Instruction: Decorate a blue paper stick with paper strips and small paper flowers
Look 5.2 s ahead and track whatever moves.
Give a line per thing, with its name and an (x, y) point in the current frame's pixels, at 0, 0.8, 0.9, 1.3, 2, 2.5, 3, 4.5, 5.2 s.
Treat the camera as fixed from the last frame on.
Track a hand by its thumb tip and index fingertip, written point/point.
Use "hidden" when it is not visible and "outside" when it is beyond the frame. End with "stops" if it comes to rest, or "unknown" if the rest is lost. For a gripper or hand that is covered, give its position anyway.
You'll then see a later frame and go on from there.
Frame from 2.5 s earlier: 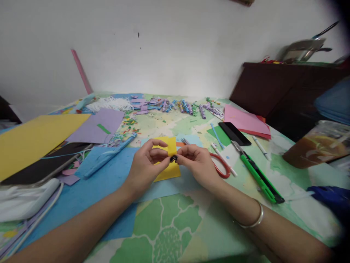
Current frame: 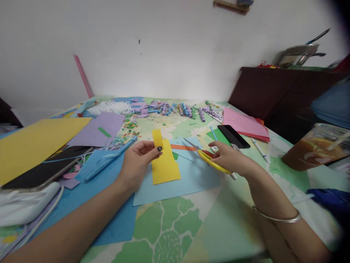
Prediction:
scissors with yellow and red handles: (203, 153) (190, 162) (188, 164) (182, 166) (180, 167) (180, 166) (181, 166) (194, 153) (203, 153)
small yellow paper piece: (158, 140) (161, 137) (161, 138) (163, 140) (163, 140) (163, 140) (163, 141) (166, 162) (172, 162)
left hand: (163, 149)/(158, 145) (158, 143)/(158, 144) (158, 143)/(158, 144) (161, 145)/(161, 148) (161, 146)/(161, 148) (161, 146)/(160, 149) (161, 146)/(161, 149) (176, 162)/(174, 164) (181, 164)/(174, 151)
right hand: (205, 160)/(206, 146) (185, 169)/(188, 168) (183, 174)/(187, 171) (178, 177)/(182, 173) (179, 183)/(183, 174) (179, 183)/(179, 174) (180, 182)/(181, 174) (180, 164)/(183, 150) (184, 162)/(186, 148)

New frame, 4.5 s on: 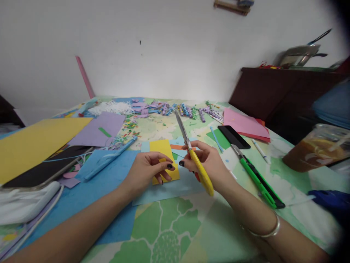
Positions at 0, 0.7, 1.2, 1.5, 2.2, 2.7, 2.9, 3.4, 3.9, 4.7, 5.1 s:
scissors with yellow and red handles: (192, 153) (195, 152) (187, 160) (187, 160) (183, 166) (182, 167) (182, 167) (183, 167) (183, 167) (184, 166) (187, 163)
small yellow paper piece: (166, 162) (171, 162) (171, 162) (177, 163) (161, 145) (161, 145) (161, 145) (161, 144) (158, 144) (156, 145) (159, 147)
left hand: (175, 163)/(173, 164) (180, 164)/(173, 151) (181, 170)/(177, 165) (179, 168)/(177, 165) (164, 150)/(163, 148) (165, 151)/(164, 152) (165, 151)/(164, 152) (163, 150)/(162, 150) (160, 149)/(159, 150) (158, 148)/(158, 148) (159, 146)/(161, 141)
right hand: (180, 164)/(182, 150) (183, 163)/(186, 148) (180, 173)/(179, 154) (181, 172)/(179, 153) (173, 175)/(180, 162) (171, 175)/(179, 163) (172, 175)/(179, 163) (171, 175)/(181, 164) (172, 176)/(181, 166) (174, 174)/(182, 165) (174, 171)/(184, 161)

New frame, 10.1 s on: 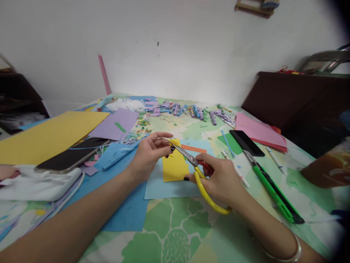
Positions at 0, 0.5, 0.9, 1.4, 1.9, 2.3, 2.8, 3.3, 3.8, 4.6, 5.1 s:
left hand: (175, 149)/(172, 137) (173, 148)/(170, 136) (172, 147)/(170, 135) (173, 147)/(171, 136) (174, 150)/(172, 138) (173, 150)/(171, 136) (172, 149)/(170, 135) (171, 149)/(170, 136) (170, 147)/(168, 135) (167, 145)/(166, 133) (167, 145)/(165, 133)
right hand: (188, 175)/(195, 167) (190, 175)/(195, 169) (189, 176)/(195, 169) (188, 177)/(195, 170) (186, 181)/(191, 174) (186, 182)/(193, 175) (186, 180)/(192, 175) (187, 179)/(193, 175) stops

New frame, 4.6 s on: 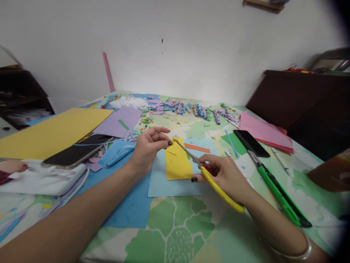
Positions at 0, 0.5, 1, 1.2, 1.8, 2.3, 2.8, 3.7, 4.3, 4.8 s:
scissors with yellow and red handles: (202, 167) (202, 167) (201, 167) (201, 167) (201, 167) (201, 167) (201, 167) (202, 166) (208, 153) (211, 152)
small yellow paper piece: (173, 141) (172, 141) (172, 142) (172, 142) (172, 143) (173, 143) (173, 144) (172, 144) (180, 152) (193, 168)
left hand: (172, 143)/(170, 131) (172, 143)/(169, 131) (171, 143)/(169, 132) (171, 143)/(169, 132) (172, 142)/(169, 132) (173, 145)/(172, 133) (174, 145)/(172, 133) (172, 145)/(170, 134) (182, 153)/(179, 147) (194, 168)/(189, 162)
right hand: (191, 177)/(199, 173) (191, 178)/(199, 173) (191, 178)/(199, 174) (191, 178)/(200, 174) (193, 176)/(201, 173) (191, 178)/(199, 169) (192, 178)/(198, 169) (195, 174)/(200, 167) (212, 160)/(210, 149) (196, 168)/(193, 159)

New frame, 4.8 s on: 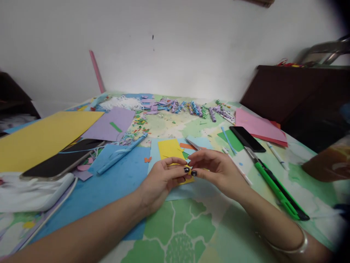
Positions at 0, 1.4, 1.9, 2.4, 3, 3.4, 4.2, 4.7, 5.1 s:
small yellow paper piece: (190, 170) (189, 171) (189, 171) (189, 170) (190, 169) (189, 165) (197, 162) stops
left hand: (191, 169)/(185, 163) (186, 169)/(183, 162) (186, 169)/(183, 161) (188, 168)/(182, 162) (190, 170)/(184, 163) (188, 164)/(180, 160) (144, 162)/(144, 158) (147, 162)/(147, 160) (148, 162)/(150, 160)
right hand: (193, 170)/(190, 160) (191, 173)/(188, 167) (192, 173)/(188, 167) (192, 171)/(188, 167) (191, 171)/(188, 167) (193, 168)/(190, 161) (196, 162)/(202, 161) (198, 162)/(200, 158) (198, 160)/(200, 158)

